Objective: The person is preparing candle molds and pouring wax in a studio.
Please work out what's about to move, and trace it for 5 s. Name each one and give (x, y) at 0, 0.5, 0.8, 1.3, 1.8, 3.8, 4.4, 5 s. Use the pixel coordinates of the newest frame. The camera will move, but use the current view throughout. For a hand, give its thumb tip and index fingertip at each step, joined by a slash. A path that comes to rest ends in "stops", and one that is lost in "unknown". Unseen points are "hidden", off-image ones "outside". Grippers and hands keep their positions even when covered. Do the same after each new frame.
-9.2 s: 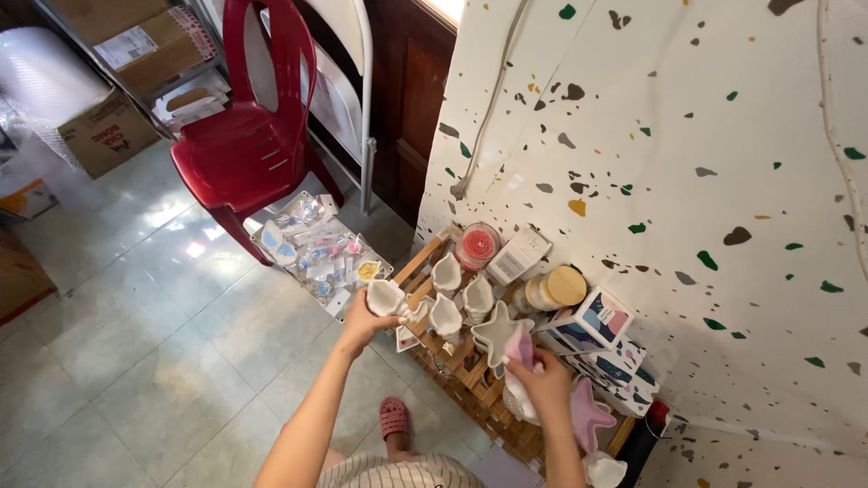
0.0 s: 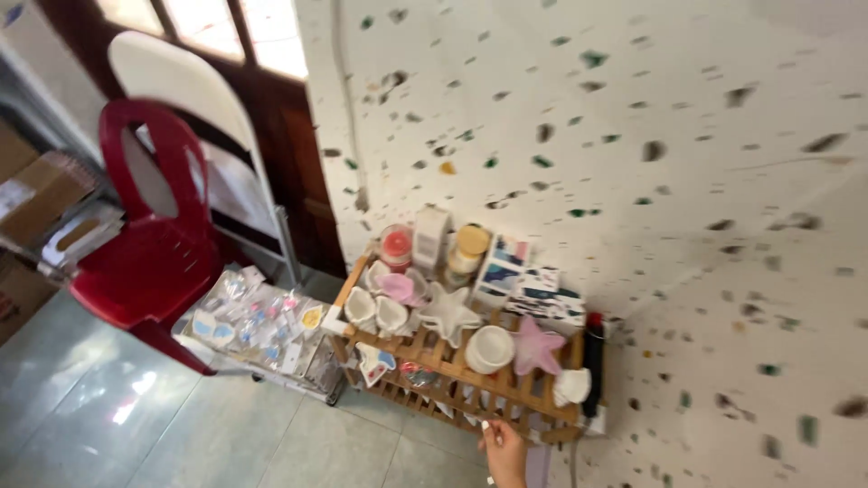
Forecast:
white ceramic shell holder: (571, 386) (575, 379) (589, 380) (413, 425) outside hidden hidden (435, 343)
yellow candle in white shell: (312, 316) (312, 316) (312, 316) (312, 316) (312, 316) hidden (283, 218) (292, 309)
right hand: (485, 430)/(484, 435) (558, 385)/(600, 373) (571, 388)/(604, 379) (406, 480)/(416, 398) (432, 461)/(427, 432) unknown

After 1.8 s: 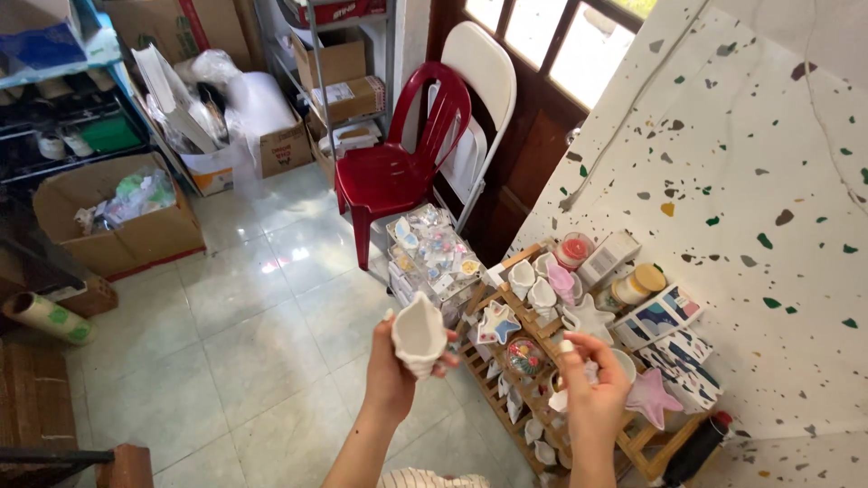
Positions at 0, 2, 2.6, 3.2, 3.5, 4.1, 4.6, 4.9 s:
white ceramic shell holder: (418, 336) hidden hidden (577, 316) (555, 314) (494, 261) (438, 265) (398, 235)
yellow candle in white shell: (468, 267) hidden (537, 176) (574, 205) (543, 209) (455, 194) (382, 183) (353, 190)
left hand: (387, 314)/(438, 317) (470, 276)/(475, 265) (544, 197)/(526, 167) (586, 228)/(556, 187) (555, 239)/(528, 190) (464, 224)/(457, 181) (393, 212)/(376, 165) (366, 216)/(349, 174)

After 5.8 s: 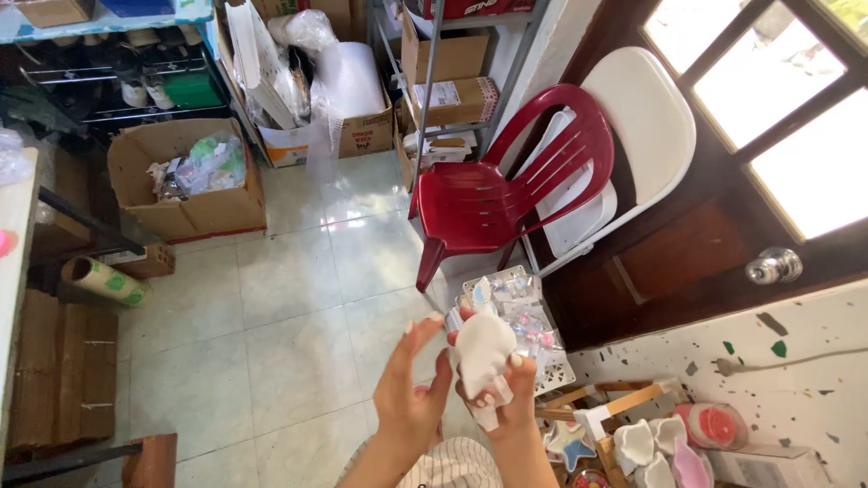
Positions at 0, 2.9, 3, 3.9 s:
yellow candle in white shell: (483, 352) hidden (466, 401) (428, 337)
left hand: (441, 351)/(416, 324) (379, 301)/(522, 266) (390, 288)/(522, 257) (377, 263)/(463, 244)

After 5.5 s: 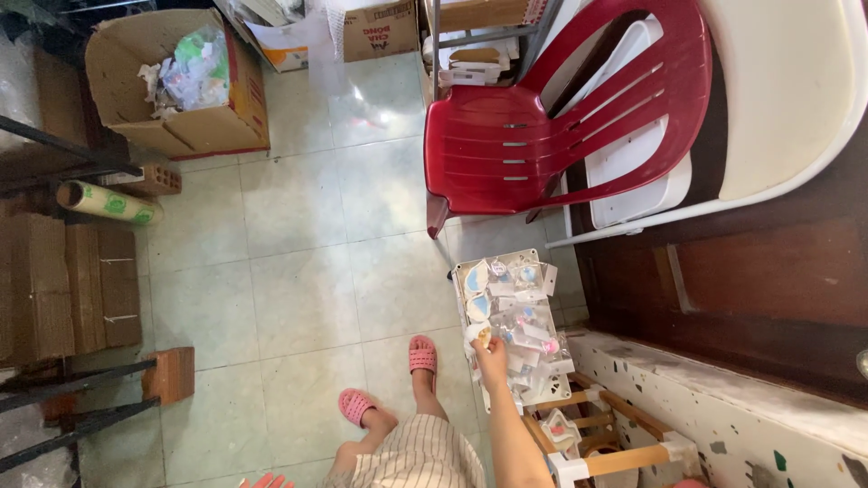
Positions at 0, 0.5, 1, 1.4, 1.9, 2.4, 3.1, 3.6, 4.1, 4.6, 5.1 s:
white ceramic shell holder: hidden hidden hidden hidden (269, 282) (43, 264) hidden hidden hidden outside outside
right hand: (472, 341)/(485, 337) (475, 343)/(501, 341) (491, 329)/(497, 327) (476, 254)/(478, 271) (211, 254)/(226, 267) outside outside outside outside outside outside

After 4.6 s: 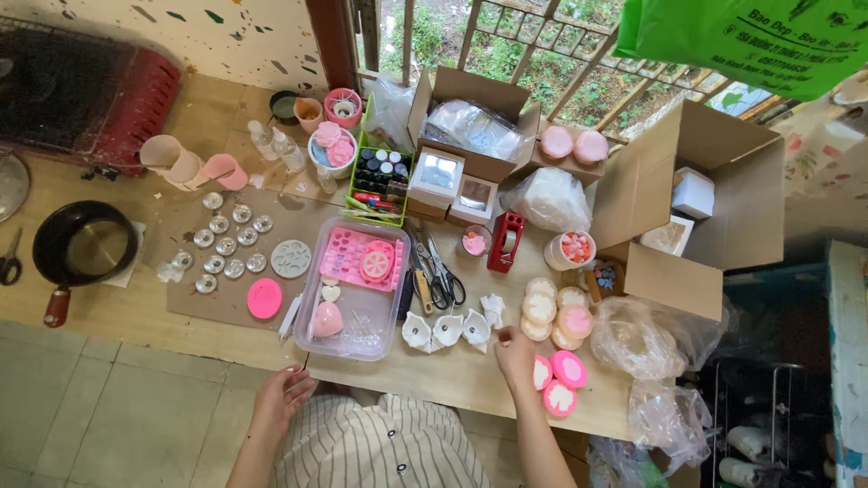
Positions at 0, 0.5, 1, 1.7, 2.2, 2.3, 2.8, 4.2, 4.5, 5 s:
wooden wick-holder sticks: hidden hidden hidden hidden hidden hidden hidden (332, 205) (346, 204) (369, 200)
left hand: (288, 370)/(298, 367) (277, 380)/(279, 374) (229, 351)/(239, 345) (338, 207)/(341, 207) (361, 205)/(362, 206) (360, 205)/(362, 206) (359, 208)/(357, 210) (301, 209)/(305, 204) (322, 226)/(330, 225) (347, 239)/(358, 233)
right hand: (498, 338)/(501, 333) (416, 257)/(418, 254) (347, 217)/(351, 194) (347, 212)/(348, 198) (379, 195)/(382, 188) (379, 194)/(382, 188) (382, 196)/(386, 191) (371, 203)/(374, 192) (342, 205)/(344, 189) (363, 218)/(364, 213)

